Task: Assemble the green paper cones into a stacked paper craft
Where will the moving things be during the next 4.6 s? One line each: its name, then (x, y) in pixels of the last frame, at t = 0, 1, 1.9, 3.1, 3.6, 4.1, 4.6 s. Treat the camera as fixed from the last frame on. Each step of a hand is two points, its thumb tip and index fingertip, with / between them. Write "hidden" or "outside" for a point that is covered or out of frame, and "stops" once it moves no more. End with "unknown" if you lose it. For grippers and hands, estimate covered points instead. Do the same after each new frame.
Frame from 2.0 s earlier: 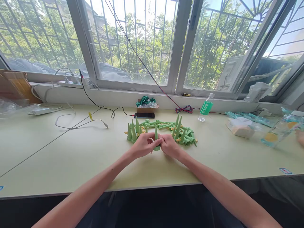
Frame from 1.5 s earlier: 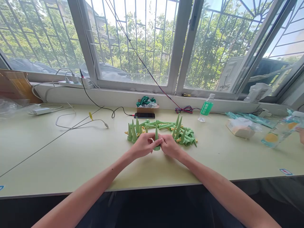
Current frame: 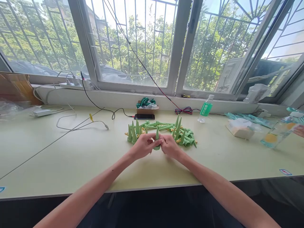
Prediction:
left hand: (164, 142)/(160, 144) (162, 141)/(159, 145) (162, 141)/(157, 147) (162, 141)/(158, 146) (162, 141)/(158, 146) (161, 141)/(157, 147) (161, 141)/(152, 147)

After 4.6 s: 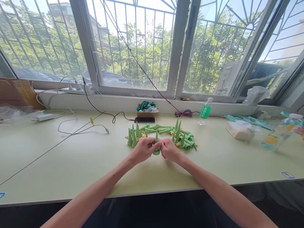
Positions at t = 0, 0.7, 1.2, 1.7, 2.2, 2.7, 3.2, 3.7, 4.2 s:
right hand: (157, 140)/(162, 153) (155, 141)/(161, 154) (155, 142)/(161, 154) (154, 142)/(162, 155) (156, 143)/(162, 154) (157, 144)/(162, 155) (158, 146)/(163, 156) (156, 147)/(162, 158) (155, 144)/(162, 157)

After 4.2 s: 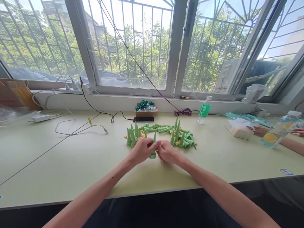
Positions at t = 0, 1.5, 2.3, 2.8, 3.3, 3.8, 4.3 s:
green paper cone: (153, 146) (156, 134) (158, 135) (157, 141) (159, 145) (159, 142) (157, 143)
left hand: (159, 141)/(147, 148) (159, 139)/(154, 143) (160, 140)/(157, 137) (158, 134)/(158, 147) (160, 140)/(155, 145) (158, 136)/(156, 144) (153, 130)/(156, 153)
right hand: (155, 144)/(162, 156) (159, 131)/(160, 143) (162, 130)/(165, 142) (161, 132)/(163, 144) (161, 132)/(164, 144) (162, 131)/(164, 143) (160, 133)/(162, 145)

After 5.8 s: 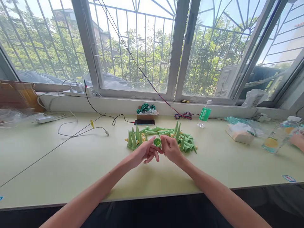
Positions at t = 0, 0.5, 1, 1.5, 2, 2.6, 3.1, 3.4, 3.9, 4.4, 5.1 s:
left hand: (155, 136)/(162, 155) (156, 136)/(160, 157) (155, 136)/(161, 156) (161, 147)/(159, 147) (161, 147)/(158, 143) (160, 144)/(157, 144) (158, 145)/(155, 147) (157, 147)/(155, 146) (156, 148)/(155, 147) (156, 148)/(155, 147) (157, 142)/(158, 139)
right hand: (161, 137)/(164, 147) (160, 136)/(162, 147) (160, 137)/(162, 147) (158, 139)/(162, 149) (159, 137)/(163, 149) (159, 137)/(162, 149) (158, 137)/(160, 148) (157, 138)/(159, 149) (156, 139)/(157, 150) (156, 139)/(158, 150) (161, 135)/(163, 145)

